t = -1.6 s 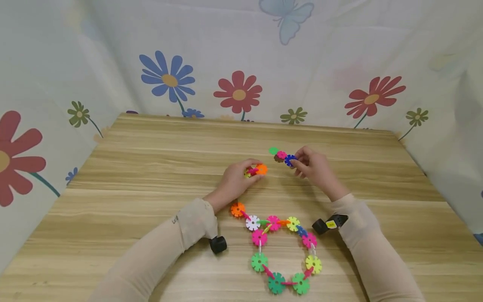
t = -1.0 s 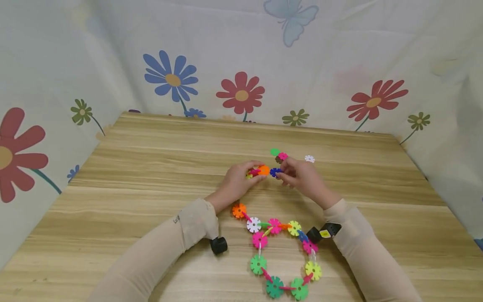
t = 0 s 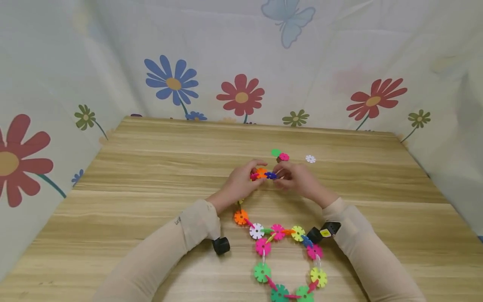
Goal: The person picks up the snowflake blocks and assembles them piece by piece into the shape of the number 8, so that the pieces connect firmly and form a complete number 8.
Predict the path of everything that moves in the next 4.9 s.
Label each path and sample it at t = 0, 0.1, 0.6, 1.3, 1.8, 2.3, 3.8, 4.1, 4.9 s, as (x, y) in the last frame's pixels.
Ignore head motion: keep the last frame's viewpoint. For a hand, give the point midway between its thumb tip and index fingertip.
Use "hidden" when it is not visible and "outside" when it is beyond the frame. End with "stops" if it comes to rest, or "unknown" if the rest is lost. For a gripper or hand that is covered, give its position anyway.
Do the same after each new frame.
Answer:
multicolored snowflake block assembly: (278, 232) (279, 231) (281, 225) (281, 224) (280, 224) (281, 224) (282, 224) (284, 225) (293, 227)
white snowflake block: (310, 159) (310, 159) (310, 158) (310, 158) (309, 157) (311, 158) (282, 170) (275, 173) (272, 174)
right hand: (269, 177) (271, 176) (286, 164) (305, 156) (303, 158) (305, 158) (278, 169) (272, 170) (268, 172)

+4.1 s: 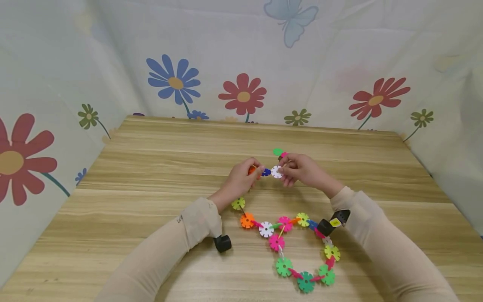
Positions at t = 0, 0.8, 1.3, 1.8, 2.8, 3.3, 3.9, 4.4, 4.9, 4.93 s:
white snowflake block: (277, 172) (274, 174) (269, 173) stops
pink snowflake block: (285, 154) (285, 154) (285, 154) (285, 154) (286, 155) (288, 155) (284, 158) (282, 173) (277, 177) (276, 177)
left hand: (259, 168) (263, 172) stops
right hand: (274, 170) (270, 171) (270, 167) (281, 159) (282, 157) (284, 155) (281, 161) (278, 175) (275, 180) (274, 179)

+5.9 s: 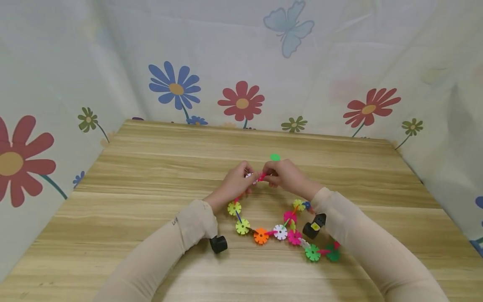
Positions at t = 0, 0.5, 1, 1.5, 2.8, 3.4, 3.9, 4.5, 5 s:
brown snowflake block: (280, 164) (280, 164) (280, 164) (279, 164) (278, 169) (277, 173) (272, 177) stops
right hand: (258, 178) (264, 170) (275, 160) (275, 163) (273, 166) (274, 171) (268, 174) stops

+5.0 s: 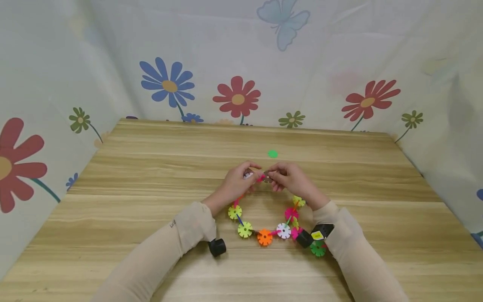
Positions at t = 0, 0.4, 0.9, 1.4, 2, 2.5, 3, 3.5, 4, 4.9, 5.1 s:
green snowflake block: (272, 154) (272, 154) (272, 154) (272, 154) (271, 153) (272, 154) (276, 154) (277, 154) (278, 166) (273, 182) (273, 181)
left hand: (258, 170) (260, 175) (262, 182) (260, 183) (260, 183) (260, 183) (260, 182) (260, 182) (260, 181) stops
right hand: (262, 174) (265, 173) (275, 163) (276, 156) (267, 153) (268, 154) (272, 153) (273, 155) (276, 168) (271, 185) (270, 185)

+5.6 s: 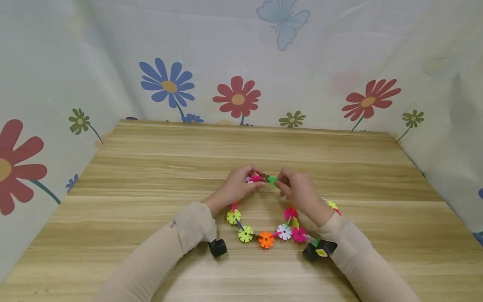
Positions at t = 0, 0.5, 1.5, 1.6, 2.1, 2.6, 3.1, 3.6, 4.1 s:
multicolored snowflake block assembly: (291, 214) (292, 214) (291, 214) (291, 214) (291, 215) (290, 210) (288, 203) (282, 198) (273, 195)
pink snowflake block: (256, 179) (257, 179) (254, 183) (254, 182) (254, 183) (253, 185) (251, 190) hidden hidden
brown snowflake block: (265, 178) (265, 179) (262, 180) (262, 180) (262, 180) (260, 183) (257, 186) (254, 193) (253, 196)
green snowflake block: (272, 180) (272, 180) (270, 184) (271, 184) (271, 185) (269, 185) (267, 189) (264, 194) (263, 197)
left hand: (259, 178) (260, 179) (259, 180) (259, 181) (259, 181) (257, 184) (257, 187) (255, 194) (256, 199)
right hand: (270, 184) (270, 185) (281, 191) (281, 194) (282, 210) (280, 207) (280, 201) (275, 193) (267, 191)

